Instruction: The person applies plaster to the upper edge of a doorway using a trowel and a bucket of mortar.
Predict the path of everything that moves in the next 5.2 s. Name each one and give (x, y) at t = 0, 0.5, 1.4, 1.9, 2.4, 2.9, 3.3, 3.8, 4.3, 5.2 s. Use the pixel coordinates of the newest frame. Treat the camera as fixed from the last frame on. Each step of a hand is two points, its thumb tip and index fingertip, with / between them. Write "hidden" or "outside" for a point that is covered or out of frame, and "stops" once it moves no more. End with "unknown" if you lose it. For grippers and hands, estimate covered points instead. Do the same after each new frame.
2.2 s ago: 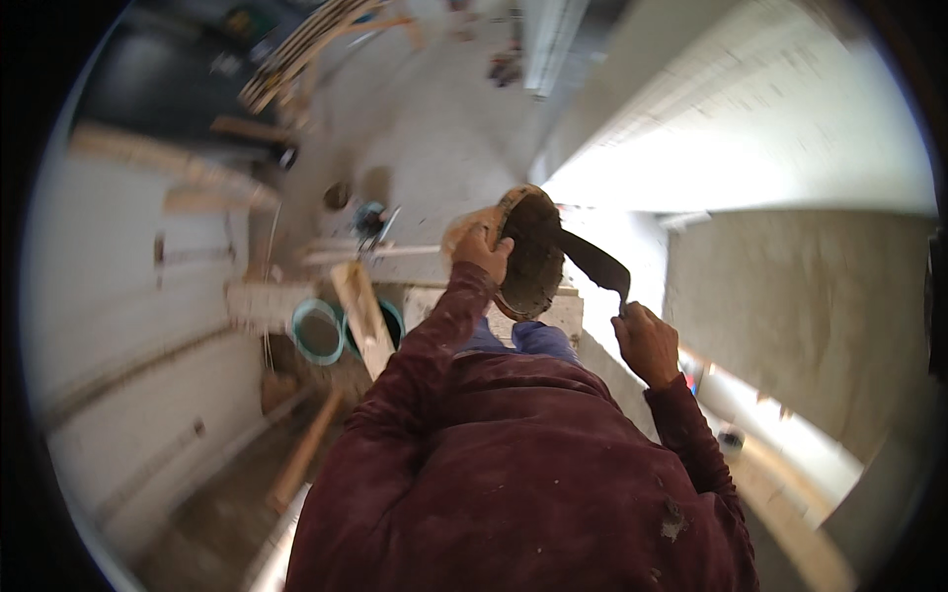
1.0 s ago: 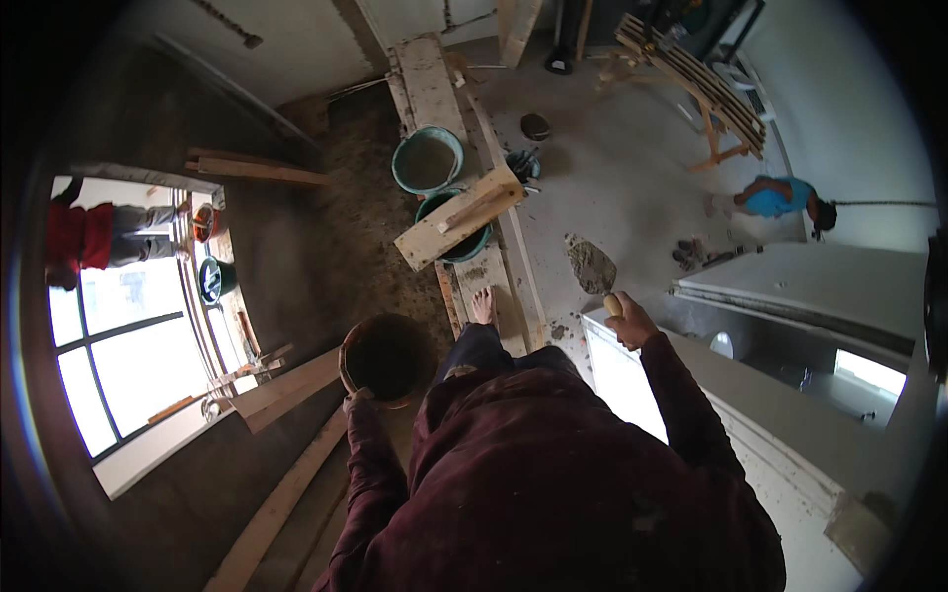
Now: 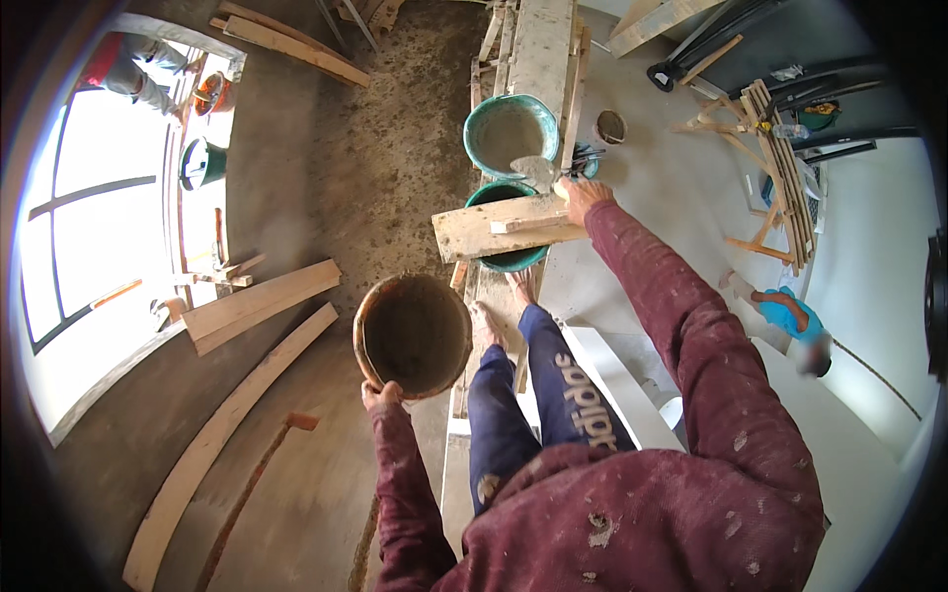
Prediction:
mortar-stained orange bucket: (413, 336) (432, 339) (419, 290) (423, 256) (433, 283) (433, 317) (444, 328) (447, 310) stops
wooden-handled metal trowel: (545, 179) (536, 127) (514, 157) (511, 176) (467, 273) (492, 218) (507, 194) (512, 111) (534, 137) (471, 303)
long wooden plastering float: (508, 226) (508, 226) (508, 226) (508, 226) (508, 226) (508, 226) (506, 202) (510, 134) (495, 167) (495, 167)
left hand: (393, 385)/(381, 382) (411, 388)/(397, 380) (399, 340)/(388, 329) (409, 305)/(396, 298) (422, 334)/(409, 332) (435, 366)/(423, 362) (447, 371)/(433, 371) (445, 354)/(432, 352) (441, 346)/(430, 345) (439, 354)/(428, 348)
right hand: (573, 199)/(568, 188) (544, 145)/(545, 141) (527, 172)/(527, 161) (552, 211)/(544, 187) (519, 294)/(491, 280) (527, 237)/(520, 218) (536, 214)/(535, 190) (531, 129)/(534, 104) (550, 174)/(555, 154) (553, 241)/(564, 239)

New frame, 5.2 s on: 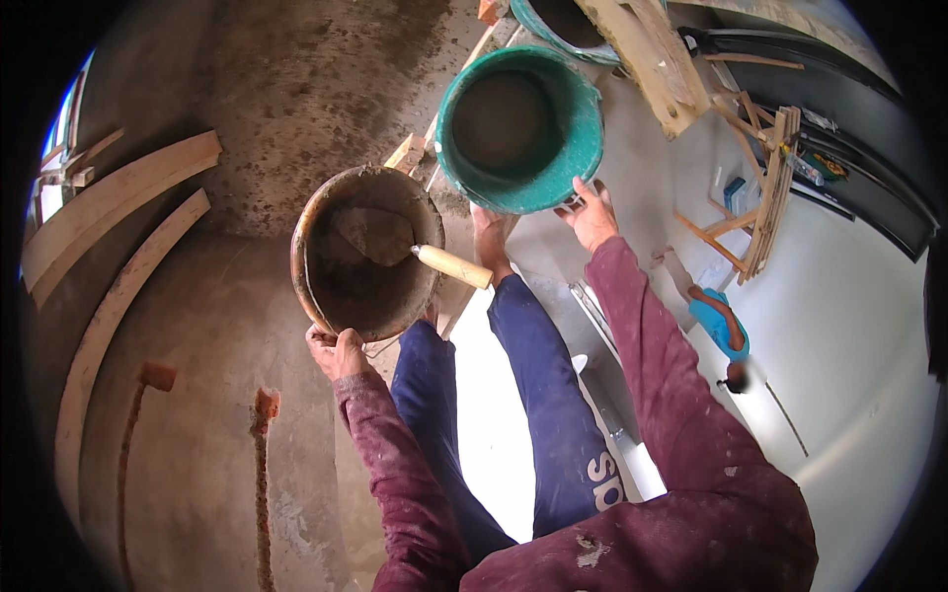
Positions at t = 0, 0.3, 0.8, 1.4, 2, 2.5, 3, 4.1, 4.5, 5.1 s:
mortar-stained orange bucket: (367, 253) (363, 252) (386, 248) (396, 245) (399, 237) (395, 236) (400, 236) (338, 232) (364, 251) (352, 534)
wooden-handled metal trowel: (413, 249) (408, 246) (427, 246) (435, 236) (434, 229) (432, 230) (436, 229) (376, 191) (400, 236) (370, 505)
green plastic bucket: (520, 130) (514, 132) (528, 187) (521, 230) (520, 243) (514, 238) (547, 209) (542, 161) stops
left hand: (348, 335)/(329, 323) (347, 335)/(329, 324) (370, 320)/(347, 312) (390, 308)/(364, 299) (395, 303)/(370, 297) (395, 303)/(370, 297) (397, 302)/(372, 299) (370, 326)/(353, 308) (377, 346)/(353, 330) (381, 576)/(344, 550)
right hand: (575, 183)/(582, 183) (564, 177)/(568, 164) (634, 217)/(634, 204) (660, 257)/(659, 212) (664, 275)/(664, 239) (656, 272)/(661, 238) (661, 262)/(664, 230) (573, 226)/(573, 225) (444, 267)/(462, 224) (473, 521)/(407, 507)

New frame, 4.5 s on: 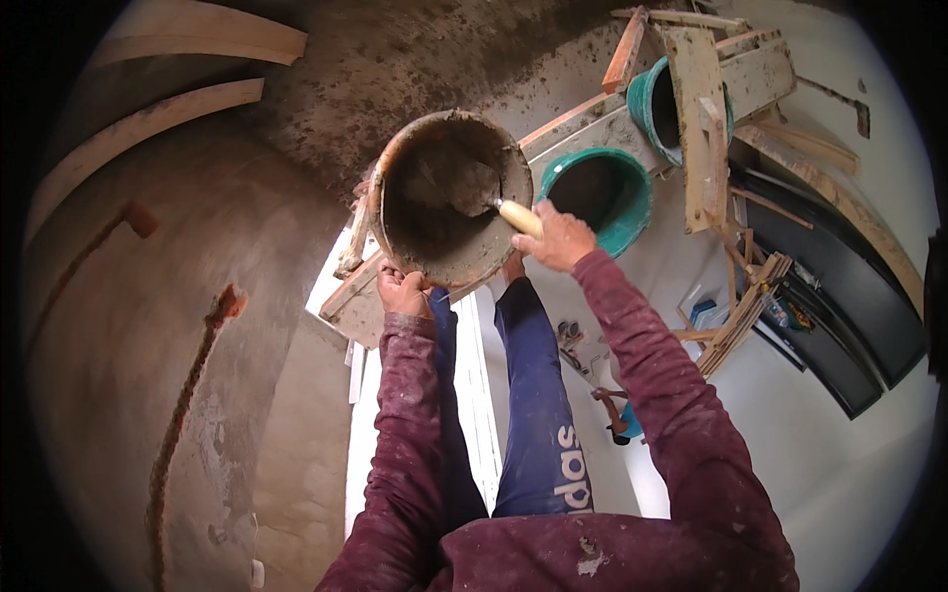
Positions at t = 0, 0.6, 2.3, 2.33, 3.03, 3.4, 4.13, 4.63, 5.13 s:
mortar-stained orange bucket: (450, 200) (413, 399) (377, 556) (379, 549) (352, 543) (362, 545) (312, 499) (326, 465) (343, 511)
wooden-handled metal trowel: (495, 203) (495, 349) (468, 515) (468, 520) (419, 576) (397, 518) (351, 469) (423, 539) (409, 490)
left hand: (417, 280)/(402, 257) (375, 479)/(348, 438) (365, 569)/(318, 541) (366, 566)/(318, 533) (379, 568)/(349, 548) (389, 567)/(348, 539) (371, 529)/(324, 496) (378, 506)/(338, 475) (395, 531)/(341, 499)
right hand: (519, 240)/(541, 219) (570, 381)/(534, 353) (547, 531)/(471, 507) (545, 535)/(469, 514) outside/(448, 583) (484, 528)/(405, 518) (403, 478)/(343, 456) (497, 547)/(429, 534) (428, 498)/(411, 481)

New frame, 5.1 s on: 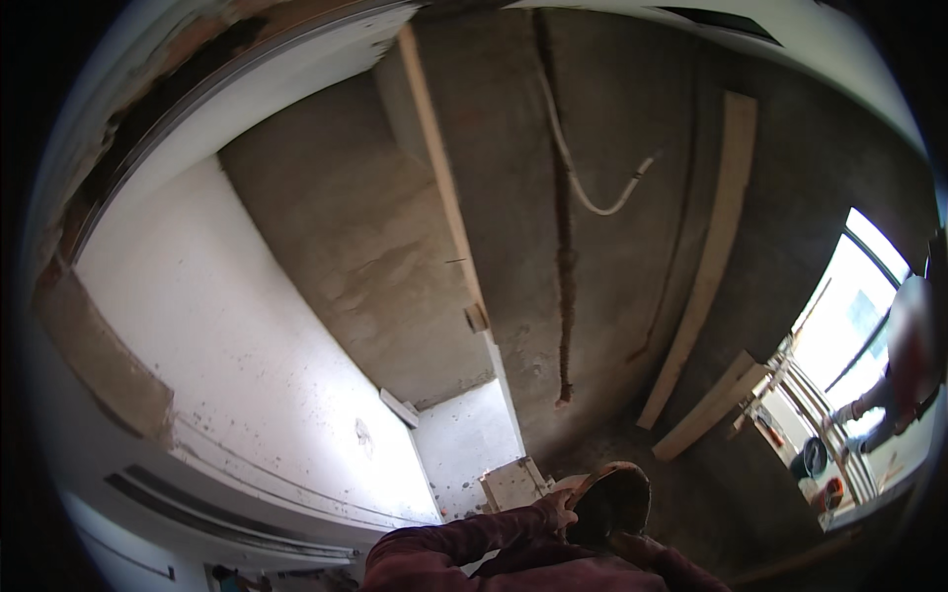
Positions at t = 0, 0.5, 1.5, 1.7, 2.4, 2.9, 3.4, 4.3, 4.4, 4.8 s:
mortar-stained orange bucket: (607, 506) (586, 472) (566, 488) (565, 486) (563, 489) (559, 489) (560, 490) (564, 499) (562, 500) (555, 505)
wooden-handled metal trowel: (610, 536) hidden hidden hidden hidden hidden hidden (606, 508) (605, 513) (581, 529)
left hand: (575, 519)/(576, 491) (554, 492)/(550, 471) (534, 514)/(518, 493) (534, 515)/(519, 494) (538, 515)/(528, 492) (538, 519)/(526, 496) (534, 522)/(514, 497) (527, 534)/(521, 512) (525, 533)/(520, 508) (515, 538)/(516, 513)
right hand: (617, 544)/(607, 536) (625, 499)/(615, 480) (617, 520)/(605, 507) (598, 524)/(588, 511) (607, 505)/(607, 494) (602, 523)/(597, 517) (608, 508)/(599, 495) (625, 517)/(611, 504) (624, 522)/(609, 510) (606, 542)/(592, 530)

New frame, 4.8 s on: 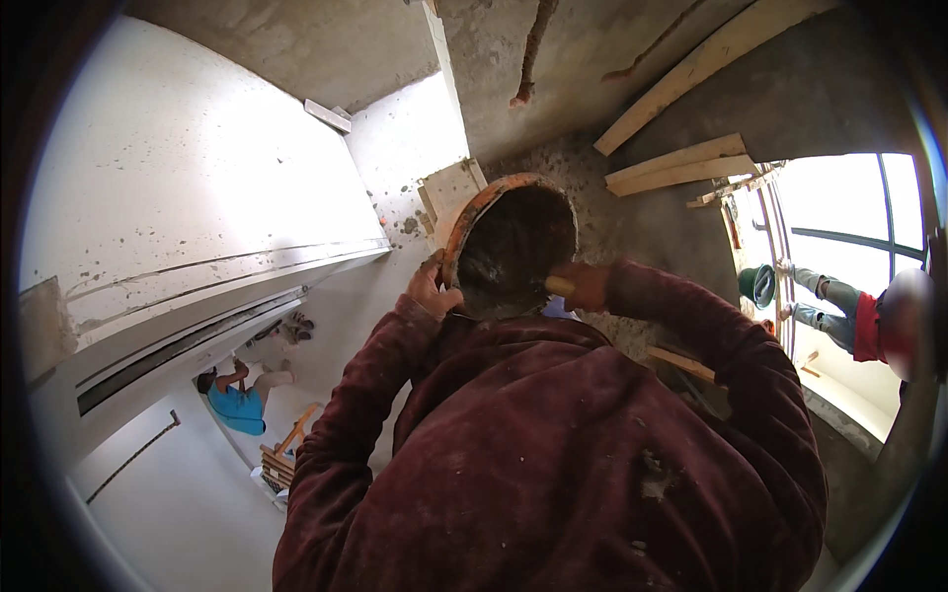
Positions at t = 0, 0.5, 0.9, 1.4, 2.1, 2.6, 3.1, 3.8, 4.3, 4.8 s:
mortar-stained orange bucket: (510, 246) (499, 242) (502, 241) (513, 238) (526, 232) (521, 246) (503, 241) (526, 238) (530, 237) (536, 234)
wooden-handled metal trowel: (539, 283) (518, 282) (525, 284) (553, 243) (577, 204) (562, 263) (521, 285) (550, 271) (591, 246) (592, 219)
left hand: (458, 291)/(459, 252) (447, 291)/(451, 252) (452, 290)/(452, 258) (461, 283)/(460, 250) (475, 278)/(468, 245) (473, 288)/(467, 250) (451, 294)/(455, 252) (470, 282)/(467, 250) (472, 279)/(467, 247) (484, 275)/(472, 245)
right hand: (568, 309)/(551, 284) (545, 311)/(529, 286) (542, 301)/(535, 299) (577, 268)/(569, 249) (609, 238)/(588, 209) (592, 283)/(573, 268) (550, 311)/(533, 292) (575, 278)/(567, 284) (617, 273)/(604, 251) (637, 263)/(615, 229)

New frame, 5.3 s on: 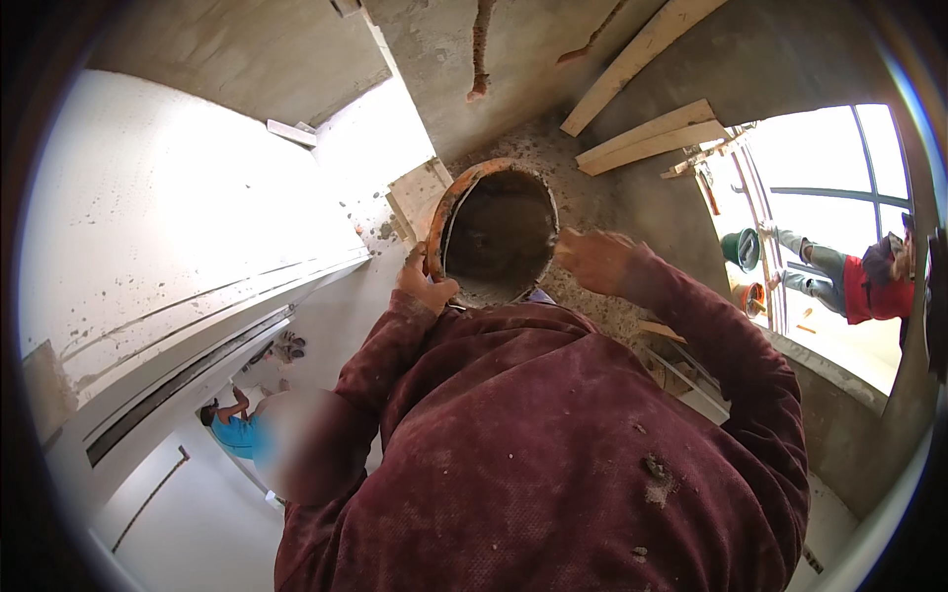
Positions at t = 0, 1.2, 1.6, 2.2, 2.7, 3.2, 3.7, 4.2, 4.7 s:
wooden-handled metal trowel: (548, 243) (546, 247) (534, 240) (513, 239) (554, 197) (532, 253) (551, 243) (555, 223) (548, 207)
right hand: (573, 273)/(566, 264) (564, 264)/(560, 248) (554, 268)/(551, 254) (537, 259)/(538, 249) (577, 230)/(574, 209) (556, 256)/(557, 252) (572, 257)/(573, 246) (574, 246)/(577, 231) (598, 233)/(586, 212)

